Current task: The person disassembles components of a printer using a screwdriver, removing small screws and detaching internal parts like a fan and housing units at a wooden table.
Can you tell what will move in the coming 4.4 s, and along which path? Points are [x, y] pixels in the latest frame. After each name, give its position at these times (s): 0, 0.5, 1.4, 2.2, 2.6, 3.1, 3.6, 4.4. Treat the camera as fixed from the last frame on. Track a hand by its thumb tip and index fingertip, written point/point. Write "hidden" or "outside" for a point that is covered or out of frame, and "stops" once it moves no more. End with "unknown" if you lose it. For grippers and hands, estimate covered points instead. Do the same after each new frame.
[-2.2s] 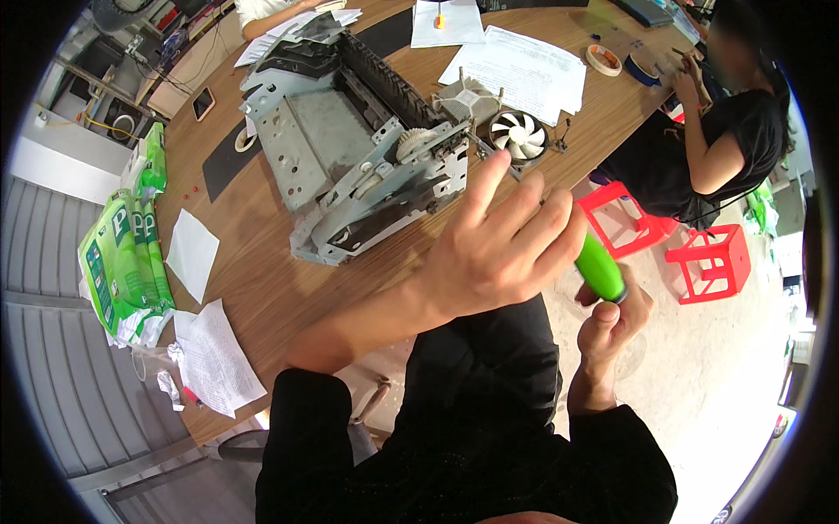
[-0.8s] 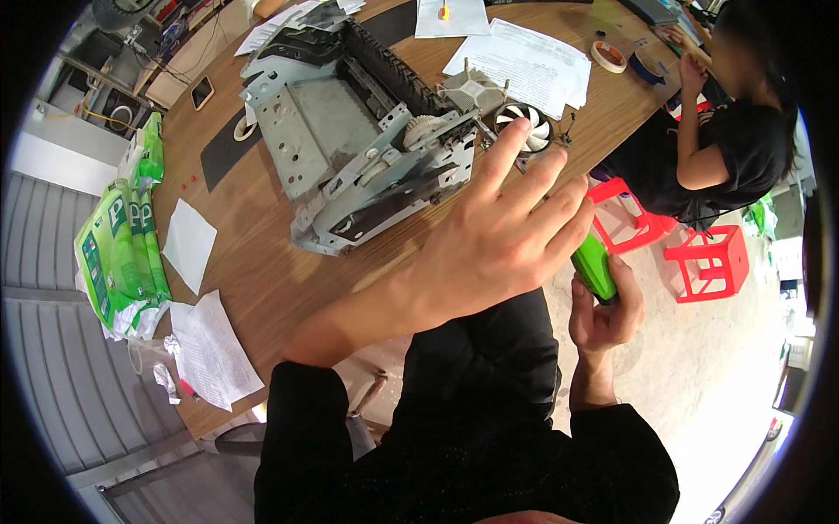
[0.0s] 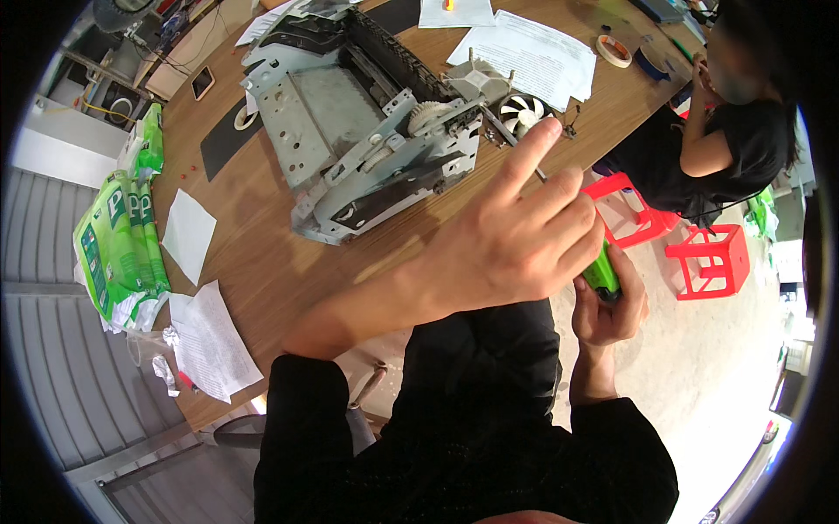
green-handled screwdriver: [585, 242] [574, 258] [549, 300] [506, 284] [505, 283] [525, 286] [532, 175] [517, 171]
left hand: [577, 230]/[577, 224] [566, 255]/[582, 233] [362, 230]/[363, 204] [317, 217]/[277, 176] [327, 224]/[292, 177] [323, 234]/[278, 196] [302, 276]/[279, 251] [326, 272]/[324, 258]
right hand: [565, 270]/[617, 242] [589, 281]/[581, 265] [574, 258]/[550, 267] [490, 282]/[496, 269] [489, 281]/[495, 270] [504, 282]/[510, 275] [508, 160]/[512, 149] [482, 149]/[478, 131]

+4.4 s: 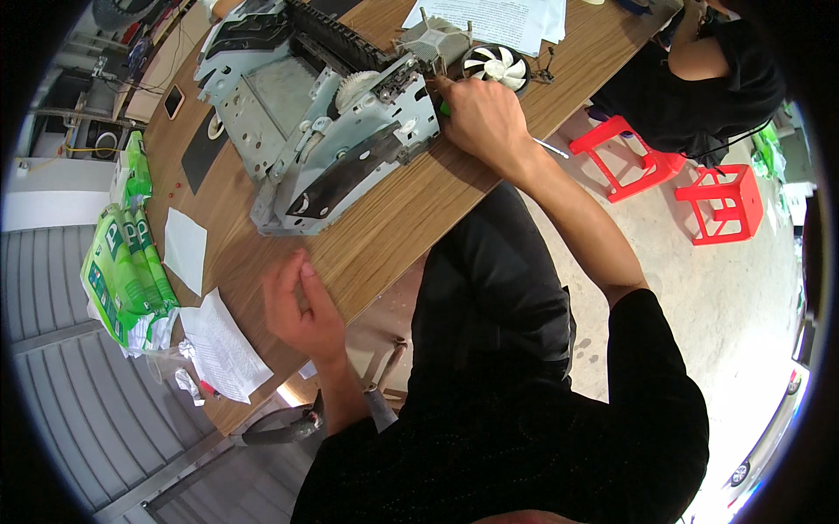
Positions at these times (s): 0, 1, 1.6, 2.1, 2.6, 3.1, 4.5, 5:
green-handled screwdriver: [496, 127] [504, 277] [476, 288] [462, 289] [423, 274] [416, 268] [359, 289] [356, 291]
small metal screw: hidden [462, 241] [377, 234] [315, 230] [309, 259] [310, 255] [293, 223] [289, 222]
left hand: [304, 265]/[300, 251] [457, 255]/[452, 238] [400, 248]/[394, 237] [312, 240]/[309, 230] [309, 271]/[301, 256] [308, 269]/[300, 257] [288, 239]/[300, 232] [318, 263]/[328, 247]
right hand: [454, 109]/[447, 92] [462, 246]/[465, 247] [449, 249]/[438, 252] [493, 244]/[476, 237] [460, 304]/[449, 256] [457, 290]/[447, 249] [379, 337]/[379, 299] [390, 293]/[349, 321]

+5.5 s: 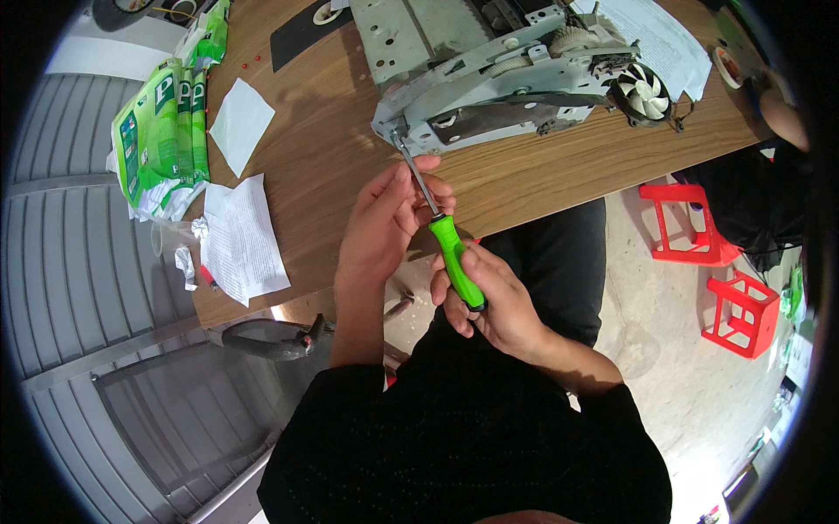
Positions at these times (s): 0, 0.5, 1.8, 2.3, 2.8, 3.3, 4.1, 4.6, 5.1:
green-handled screwdriver: [444, 229] [423, 234] [433, 227] [434, 224] [426, 229] [428, 228] [404, 223] [400, 225] [408, 212]
left hand: [415, 176]/[427, 160] [401, 171]/[416, 171] [400, 174]/[416, 162] [393, 172]/[417, 164] [386, 172]/[411, 163] [388, 171]/[417, 160] [377, 158]/[404, 155] [372, 157]/[394, 151] [377, 149]/[381, 142]
right hand: [469, 250]/[440, 261] [447, 288]/[419, 263] [432, 285]/[431, 241] [445, 273]/[429, 245] [432, 278]/[429, 250] [429, 276]/[438, 242] [434, 269]/[392, 269] [428, 267]/[393, 269] [452, 231]/[398, 262]

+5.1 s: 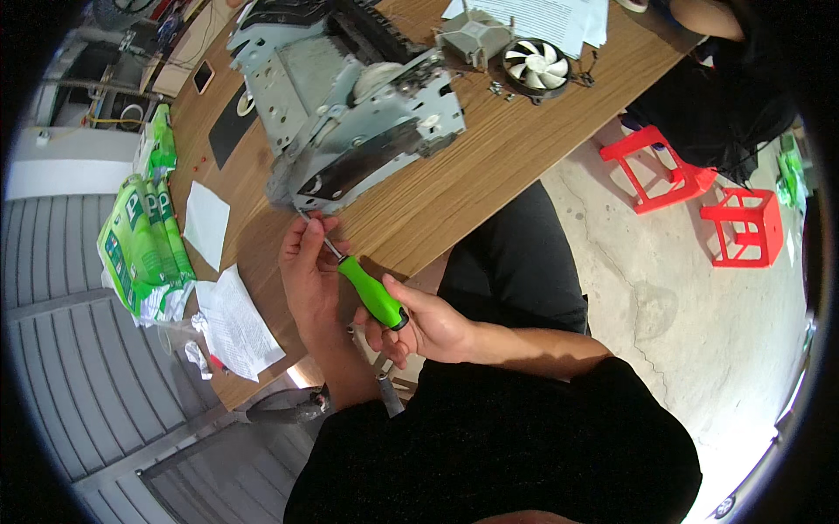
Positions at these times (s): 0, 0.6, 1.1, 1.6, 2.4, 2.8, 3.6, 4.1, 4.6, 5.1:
green-handled screwdriver: [351, 269] [530, 265] [536, 238] [533, 239] [507, 254] [508, 256] [498, 259] [511, 248] [519, 250] [513, 240]
left hand: [311, 222]/[314, 214] [477, 179]/[477, 166] [486, 107]/[490, 95] [485, 98]/[487, 97] [480, 199]/[481, 188] [483, 205]/[483, 194] [470, 208]/[467, 203] [451, 180]/[446, 177] [462, 203]/[448, 206] [433, 178]/[429, 186]
right hand: [392, 273]/[355, 314] [498, 269]/[506, 274] [510, 247]/[510, 254] [510, 247]/[508, 254] [504, 262]/[492, 260] [503, 263]/[493, 260] [487, 273]/[488, 264] [507, 265]/[510, 235] [517, 267]/[530, 235] [510, 259]/[521, 225]

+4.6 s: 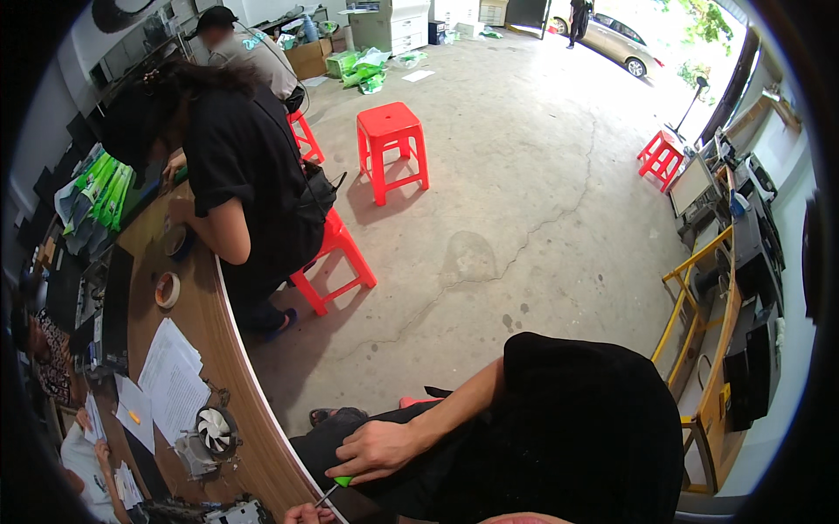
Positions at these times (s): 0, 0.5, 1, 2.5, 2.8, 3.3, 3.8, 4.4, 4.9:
green-handled screwdriver: [342, 481] [336, 482] [351, 477] [356, 475] [351, 464] [361, 460] [346, 474] [359, 468] [358, 469]
gray metal printer chassis: [216, 515] [216, 515] [216, 515] [216, 515] [216, 515] [216, 515] outside outside outside
small metal screw: hidden hidden hidden [324, 502] [314, 484] [324, 481] [310, 493] [323, 489] [322, 495]
left hand: [309, 504]/[315, 508] [290, 516]/[300, 515] [324, 522]/[326, 522] outside/[308, 523] outside outside [215, 515]/outside outside outside
right hand: [356, 482]/[332, 472] [350, 487]/[326, 473] [361, 467]/[334, 470] [366, 482]/[342, 476] [361, 472]/[339, 466] [370, 469]/[349, 461] [356, 483]/[336, 474] [368, 476]/[349, 469] [368, 476]/[349, 470]

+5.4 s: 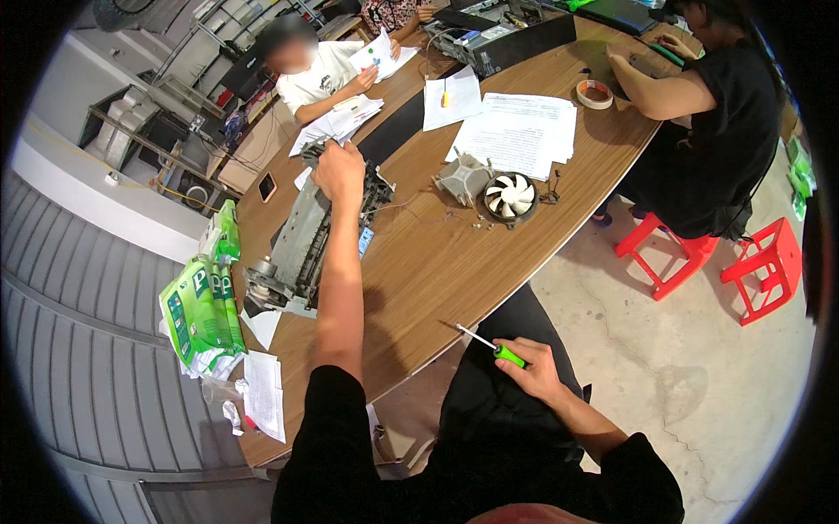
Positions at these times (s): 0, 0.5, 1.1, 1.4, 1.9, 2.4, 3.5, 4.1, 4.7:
green-handled screwdriver: [503, 352] [506, 352] [507, 352] [505, 355] [503, 354] [504, 354] [502, 353] [506, 356] [496, 371]
gray metal printer chassis: [309, 233] [312, 232] [337, 237] [327, 253] [327, 256] stops
small metal screw: [459, 326] [462, 324] [466, 325] [459, 327] [458, 329] [461, 327] [458, 328] [465, 334] [455, 350]
left hand: [346, 143]/[337, 154] [351, 137]/[342, 154] [364, 262]/[355, 263] [308, 307]/[276, 280] [313, 293]/[292, 268] [313, 291]/[283, 266] [315, 334]/[284, 317] [441, 333]/[437, 313] [445, 344]/[452, 336]
right hand: [498, 362]/[498, 342] [501, 362]/[501, 341] [503, 363]/[504, 342] [501, 366]/[500, 344] [498, 366]/[499, 344] [499, 364]/[500, 343] [498, 363]/[498, 342] [500, 367]/[500, 345] [490, 380]/[489, 358]

